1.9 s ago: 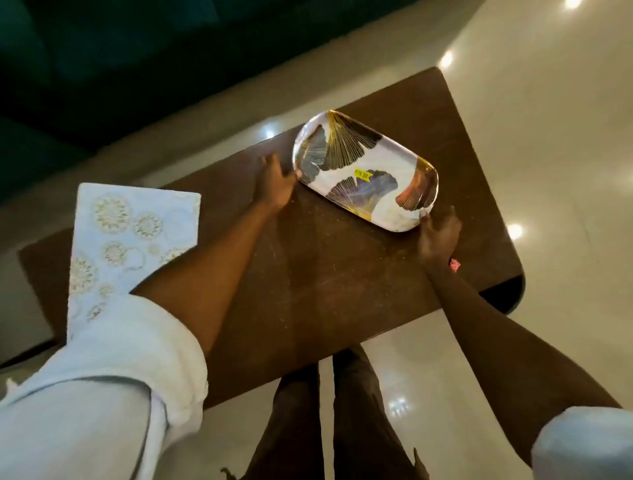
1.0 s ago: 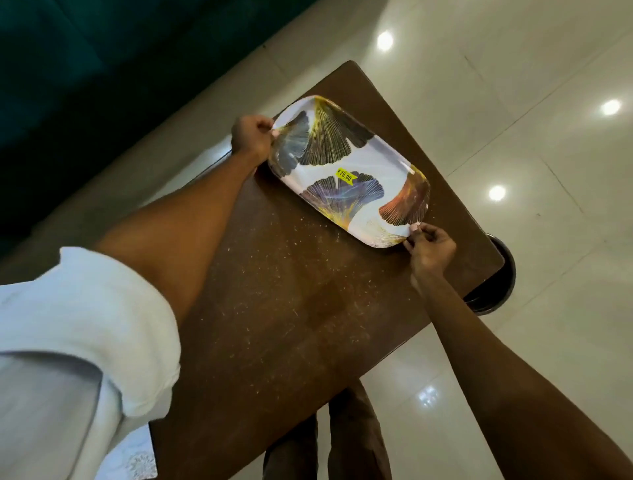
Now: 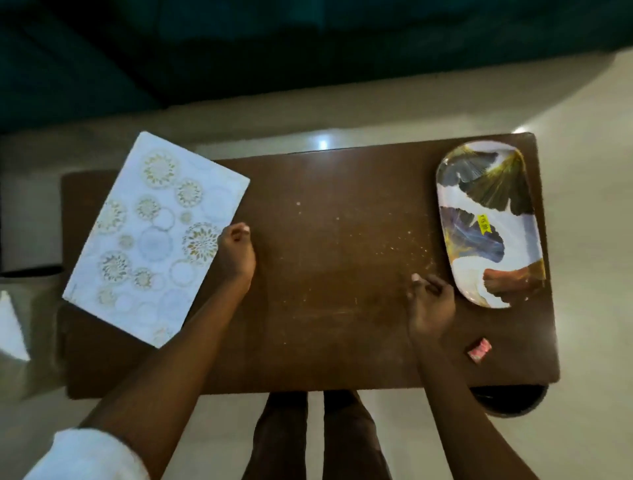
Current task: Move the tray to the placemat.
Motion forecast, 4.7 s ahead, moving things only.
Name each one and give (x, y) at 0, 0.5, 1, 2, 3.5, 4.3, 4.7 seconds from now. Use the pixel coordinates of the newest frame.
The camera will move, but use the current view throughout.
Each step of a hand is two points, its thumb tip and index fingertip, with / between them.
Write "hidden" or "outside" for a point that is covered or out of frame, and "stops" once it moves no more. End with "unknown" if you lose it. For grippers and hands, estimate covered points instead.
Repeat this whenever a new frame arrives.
white and gold floral placemat: (156, 240) (140, 239) (153, 238) (265, 257) (290, 261) stops
left hand: (236, 231)/(237, 229) (113, 308)/(111, 315) (126, 304)/(106, 318) (216, 274)/(183, 259) (223, 277)/(203, 257) (222, 284)/(206, 261) (222, 283)/(205, 260)
right hand: (406, 273)/(416, 273) (231, 167)/(236, 160) (183, 156)/(192, 146) (358, 232)/(365, 230) (382, 244)/(393, 238) (385, 246)/(392, 243) (376, 244)/(389, 237)

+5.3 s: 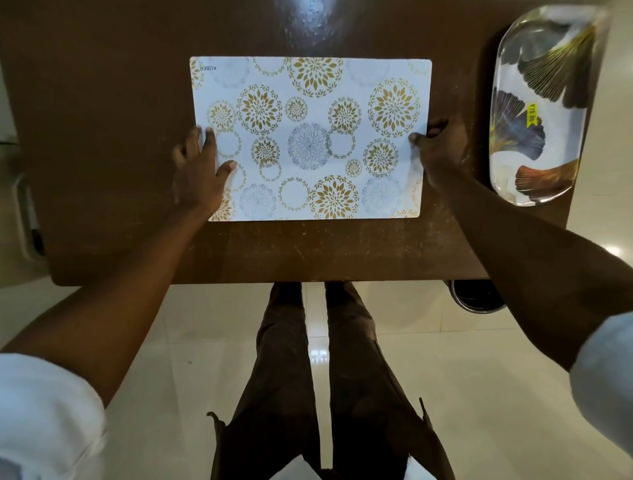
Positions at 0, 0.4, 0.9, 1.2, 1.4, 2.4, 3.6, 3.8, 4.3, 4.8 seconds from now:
leaf-patterned tray: (543, 109) (543, 109) (543, 109) (543, 109) (542, 115) (482, 114) (321, 150) (320, 150) (320, 146) (319, 142)
left hand: (234, 164)/(209, 132) (244, 151)/(217, 122) (455, 46)/(441, 13) (556, 7)/outside (564, 22)/(544, 7) (447, 15)/(443, 12) (227, 141)/(224, 135) stops
right hand: (410, 135)/(431, 127) (420, 127)/(437, 124) (577, 128)/(586, 131) (612, 192)/(620, 205) (574, 217)/(575, 228) (524, 186)/(536, 187) (405, 154)/(408, 147) (405, 154)/(407, 148) (405, 148)/(408, 140) (404, 144)/(408, 135)

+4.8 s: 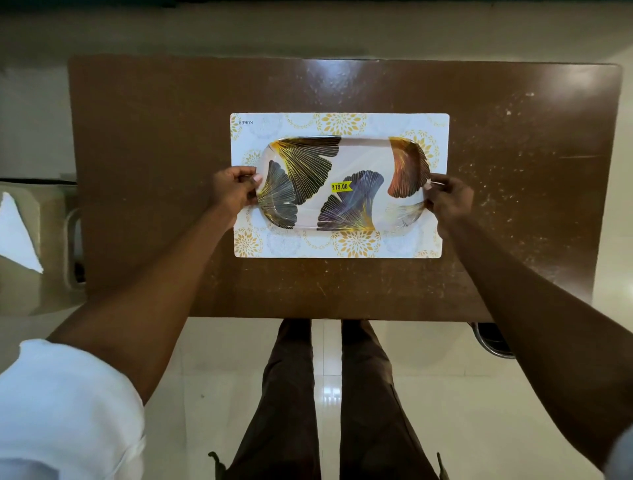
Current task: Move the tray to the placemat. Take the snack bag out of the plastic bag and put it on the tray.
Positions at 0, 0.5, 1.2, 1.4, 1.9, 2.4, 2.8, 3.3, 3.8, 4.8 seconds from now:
leaf-patterned tray: (343, 184) (341, 182) (326, 170) stops
left hand: (259, 181)/(256, 175) (257, 179)/(254, 172) (229, 184)/(231, 184) (191, 216)/(199, 219) outside unknown
right hand: (426, 187)/(429, 180) (425, 186)/(428, 177) (443, 203)/(446, 196) (455, 210)/(456, 208) (138, 45)/(162, 72) unknown

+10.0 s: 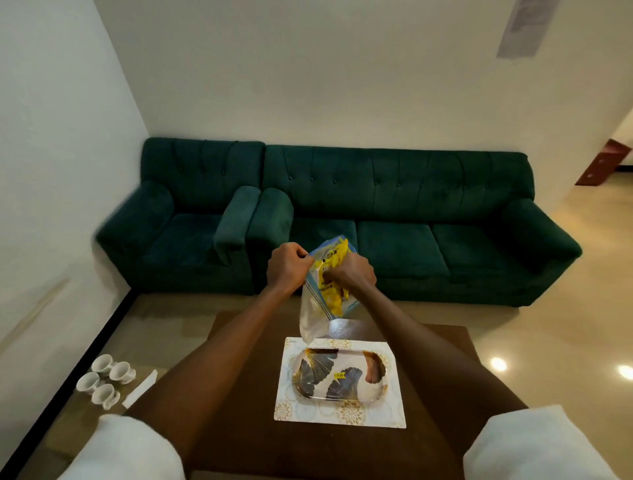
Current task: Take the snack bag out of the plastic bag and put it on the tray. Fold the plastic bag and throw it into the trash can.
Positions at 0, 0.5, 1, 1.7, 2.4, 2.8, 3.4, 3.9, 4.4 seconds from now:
clear plastic bag with blue zip: (321, 292) (329, 287) (314, 288) (255, 358) (250, 369) (246, 363) (227, 314) (272, 284) (285, 288)
yellow snack packets: (332, 274) (362, 256) (356, 254) (325, 341) (316, 362) (316, 371) stops
left hand: (309, 258)/(307, 262) (310, 256)/(307, 260) (283, 271)/(283, 273) (210, 374)/(208, 365) (212, 384)/(211, 374) (214, 342)/(222, 336) (151, 273)/(171, 262) (231, 294)/(239, 296) (236, 285)/(231, 283)
right hand: (324, 275)/(335, 276) (360, 251)/(371, 260) (357, 254)/(364, 254) (327, 342)/(334, 341) (324, 371)/(333, 375) (269, 336)/(262, 305) (257, 281)/(259, 292) (309, 265)/(301, 273) (329, 272)/(330, 273)

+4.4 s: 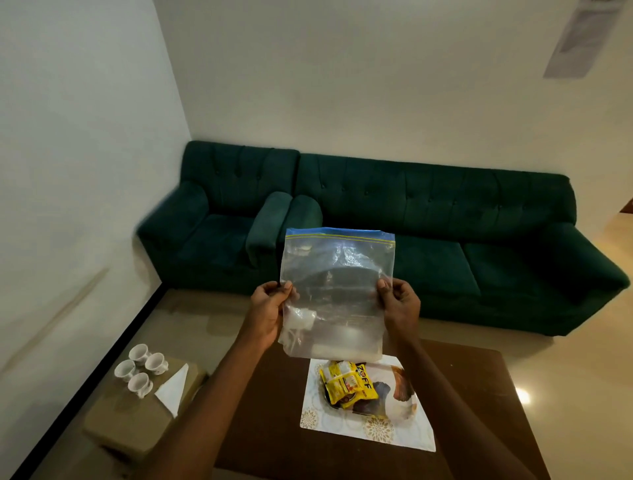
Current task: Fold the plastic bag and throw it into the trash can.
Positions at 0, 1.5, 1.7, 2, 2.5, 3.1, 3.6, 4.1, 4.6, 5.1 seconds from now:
clear plastic bag with blue zip: (336, 295) (352, 298) (360, 294) (366, 269) (356, 261) (357, 254) (363, 271) (377, 310) (482, 417) outside
left hand: (290, 288)/(284, 285) (349, 278)/(343, 255) (340, 279)/(338, 262) (337, 249)/(330, 245) (345, 259)/(341, 252) (322, 250)/(343, 257) (372, 271)/(379, 269) (380, 327)/(394, 319) (473, 424)/(488, 420) outside
right hand: (382, 283)/(382, 284) (358, 292)/(357, 285) (365, 286)/(363, 282) (372, 266)/(372, 265) (369, 256)/(368, 254) (381, 263)/(376, 251) (390, 305)/(369, 272) (382, 320)/(387, 294) (498, 422)/(524, 418) outside

